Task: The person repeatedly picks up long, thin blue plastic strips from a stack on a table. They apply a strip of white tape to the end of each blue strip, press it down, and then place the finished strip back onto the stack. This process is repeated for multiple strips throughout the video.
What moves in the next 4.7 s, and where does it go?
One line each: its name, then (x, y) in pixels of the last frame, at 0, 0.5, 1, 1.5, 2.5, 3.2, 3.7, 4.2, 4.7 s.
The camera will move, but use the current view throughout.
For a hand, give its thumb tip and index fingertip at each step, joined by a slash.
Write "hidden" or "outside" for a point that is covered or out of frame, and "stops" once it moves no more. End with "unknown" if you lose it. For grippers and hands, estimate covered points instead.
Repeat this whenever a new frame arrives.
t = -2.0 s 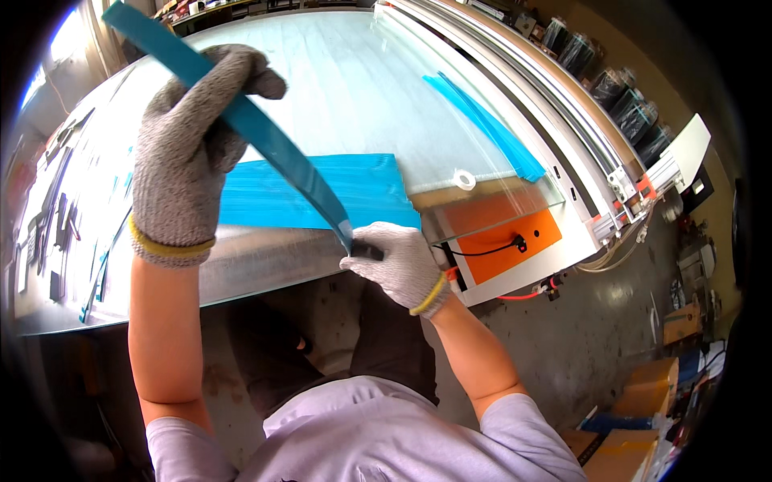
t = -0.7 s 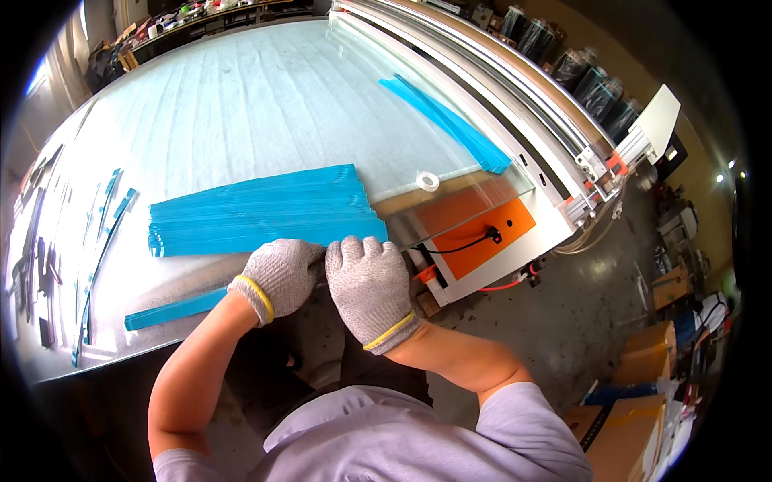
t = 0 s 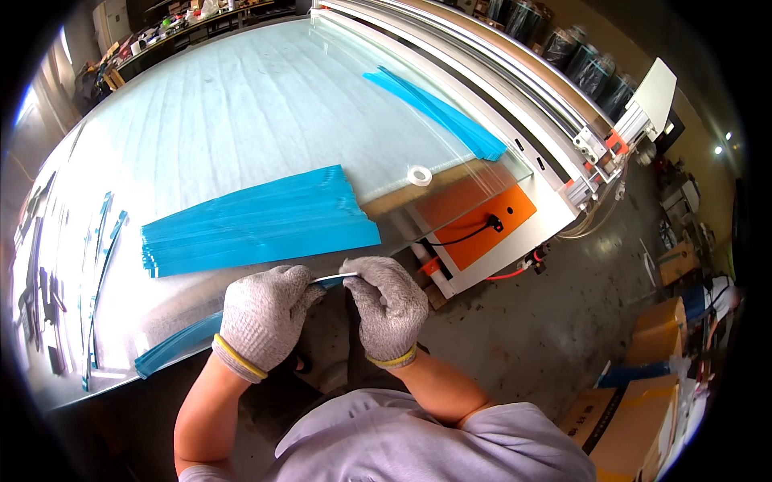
bundle of blue plastic strips: (241, 313) (248, 314) (249, 313) (251, 312) (246, 313) (247, 312) (254, 321) (246, 319) (237, 296)
white tape roll: (419, 175) (419, 175) (419, 175) (419, 175) (419, 175) (419, 175) (419, 175) (415, 174) (389, 226)
left hand: (314, 295)/(301, 290) (314, 296)/(303, 292) (313, 298)/(305, 293) (313, 296)/(308, 291) (315, 300)/(305, 293) (312, 306)/(307, 296) (325, 313)/(313, 313) (311, 297)/(303, 307) (294, 265)/(286, 280)
right hand: (345, 281)/(350, 262) (342, 305)/(366, 253) (343, 309)/(368, 256) (343, 312)/(368, 259) (344, 315)/(372, 265) (344, 320)/(373, 272) (356, 296)/(369, 278) (407, 178)/(413, 164) (395, 234)/(386, 208)

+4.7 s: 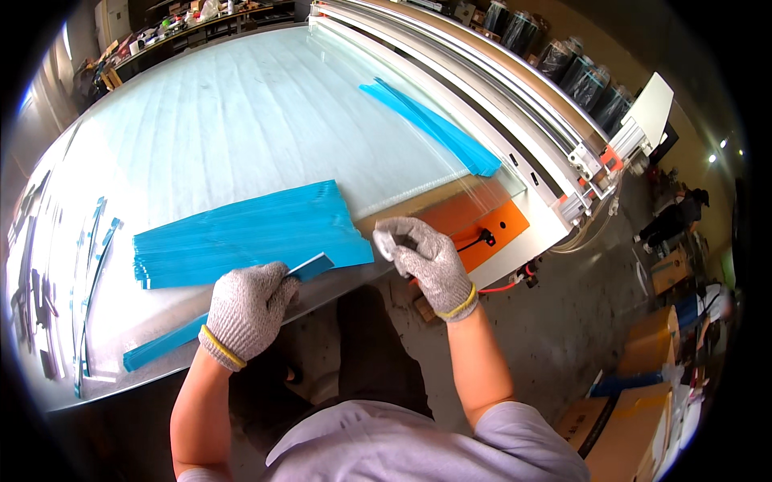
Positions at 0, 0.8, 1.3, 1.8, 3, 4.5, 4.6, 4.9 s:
bundle of blue plastic strips: (232, 311) (248, 325) (244, 341) (228, 343) (218, 321) (317, 319) (319, 314) (344, 323)
white tape roll: (385, 245) (361, 292) (337, 337) (323, 346) (368, 314) (457, 229) (462, 229) (356, 309)
left hand: (289, 282)/(280, 296) (331, 295)/(321, 309) (325, 331)/(305, 342) (310, 325)/(295, 336) (316, 324)/(302, 317) (270, 357)/(269, 360) (270, 355)/(271, 360) (310, 358)/(309, 343)
right hand: (391, 252)/(382, 226) (341, 292)/(347, 249) (384, 323)/(369, 340) (353, 344)/(353, 351) (359, 301)/(376, 247) (442, 242)/(455, 218) (453, 236)/(466, 215) (351, 334)/(355, 291)

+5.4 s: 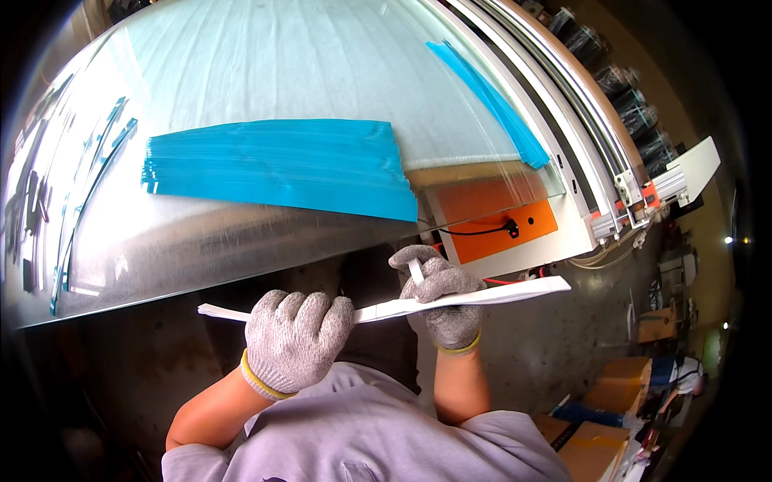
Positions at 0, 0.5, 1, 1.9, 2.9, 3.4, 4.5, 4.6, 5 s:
bundle of blue plastic strips: (384, 311) (355, 266) (344, 207) (334, 191) (312, 189) (323, 201) (350, 238) (351, 230) (350, 227)
white tape roll: (417, 274) (345, 303) (309, 211) (334, 212) (320, 231) (325, 229) (336, 221) (348, 240) (341, 245)
bundle of blue plastic strips: hidden hidden hidden (292, 178) (332, 192) (316, 172) stops
left hand: (337, 319)/(338, 305) (337, 287)/(345, 309) (320, 245)/(319, 249) (311, 221)/(308, 227) (296, 219)/(299, 226) (306, 223)/(297, 233) (334, 256)/(327, 250) (335, 252)/(325, 253) (328, 250)/(327, 261)
right hand: (407, 314)/(412, 298) (369, 307)/(362, 304) (315, 235)/(323, 151) (368, 206)/(365, 199) (383, 227)/(386, 216) (364, 202)/(360, 167) (375, 245)/(343, 183) (380, 261)/(356, 200) (345, 259)/(357, 241)

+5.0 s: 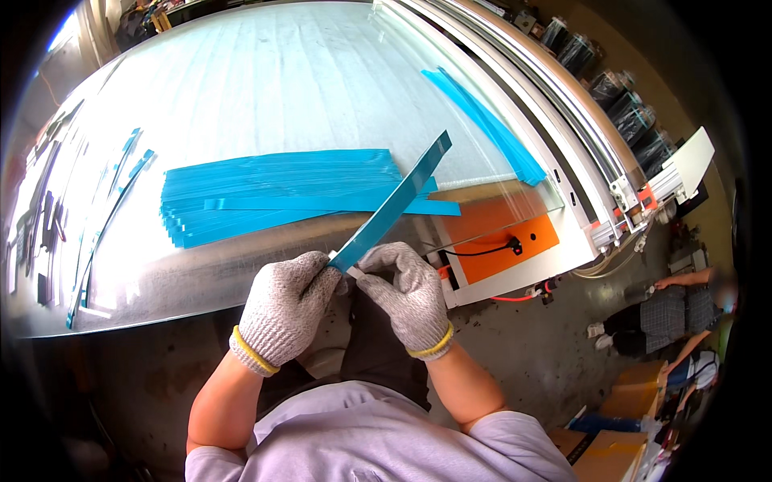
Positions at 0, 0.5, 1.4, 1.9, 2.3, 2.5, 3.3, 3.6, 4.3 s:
bundle of blue plastic strips: (353, 251) (354, 266) (374, 271) (345, 254) (103, 222) (93, 207) (107, 197) stops
white tape roll: (347, 268) (338, 253) hidden hidden (476, 175) (476, 174) stops
bundle of blue plastic strips: (326, 204) (326, 204) (326, 204) (326, 204) (326, 204) (326, 204) (305, 241) (298, 244) (291, 258)
left hand: (337, 273)/(336, 283) (343, 282)/(334, 280) (355, 297)/(349, 297) (320, 284)/(317, 291) (82, 254)/(89, 266) (70, 242)/(75, 257) (325, 258)/(327, 238) (325, 266)/(328, 244) (326, 280)/(333, 244)
right hand: (353, 281)/(363, 265) (373, 253)/(362, 222) (364, 296)/(366, 286) (416, 245)/(420, 250) (465, 182)/(476, 148) (431, 198)/(444, 151) (451, 253)/(453, 258) (423, 261)/(419, 269) (393, 280)/(393, 275)

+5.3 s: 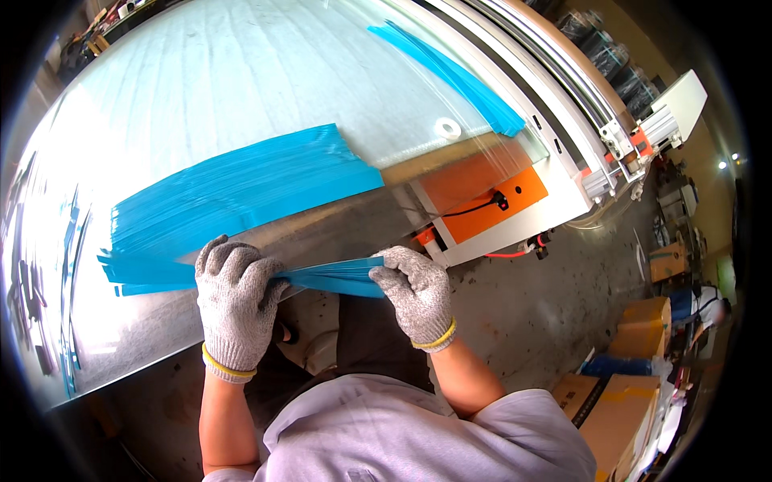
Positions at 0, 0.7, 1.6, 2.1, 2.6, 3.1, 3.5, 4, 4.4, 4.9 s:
bundle of blue plastic strips: (251, 276) (245, 279) (249, 273) (247, 277) (232, 275) (228, 270) (241, 272) (156, 191) (191, 79) (173, 61)
left hand: (280, 285)/(277, 262) (279, 282)/(281, 269) (283, 289)/(285, 279) (285, 287)/(293, 261) (285, 287)/(286, 274) (285, 282)/(290, 244) (314, 362)/(310, 322) (22, 185)/(40, 122) unknown
right hand: (371, 271)/(376, 261) (398, 239)/(399, 219) (375, 274)/(381, 264) (398, 225)/(382, 202) (350, 279)/(347, 247) (332, 285)/(319, 246) (332, 304)/(329, 267) (304, 290)/(285, 252) (290, 269)/(289, 239) (293, 268)/(289, 238)

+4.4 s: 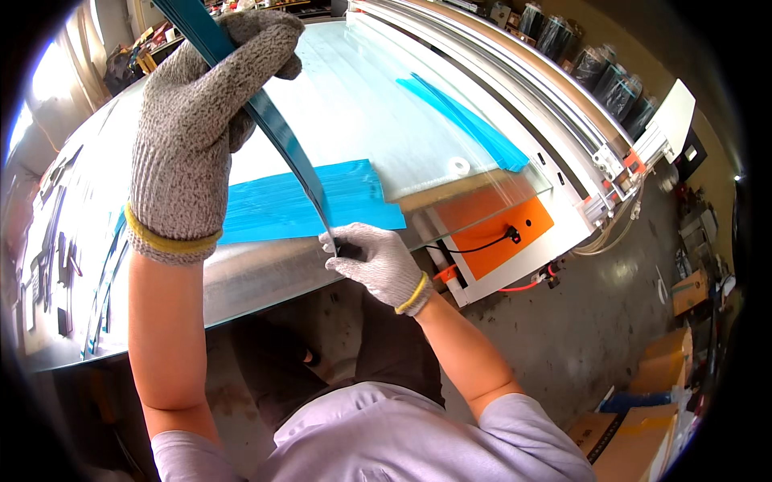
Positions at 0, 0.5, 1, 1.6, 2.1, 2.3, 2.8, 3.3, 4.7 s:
bundle of blue plastic strips: (263, 111) (247, 89) (244, 74) (292, 80) (260, 272) (275, 274) (284, 264) (289, 279) (295, 281)
left hand: (272, 46)/(282, 40) (170, 7)/outside (156, 5)/outside unknown
right hand: (326, 265)/(327, 243) (328, 266)/(327, 243) (325, 267)/(325, 243) (334, 262)/(326, 239) (383, 279)/(379, 250) (378, 271)/(373, 247) (370, 267)/(369, 229) (391, 276)/(409, 244) (397, 278)/(408, 266)

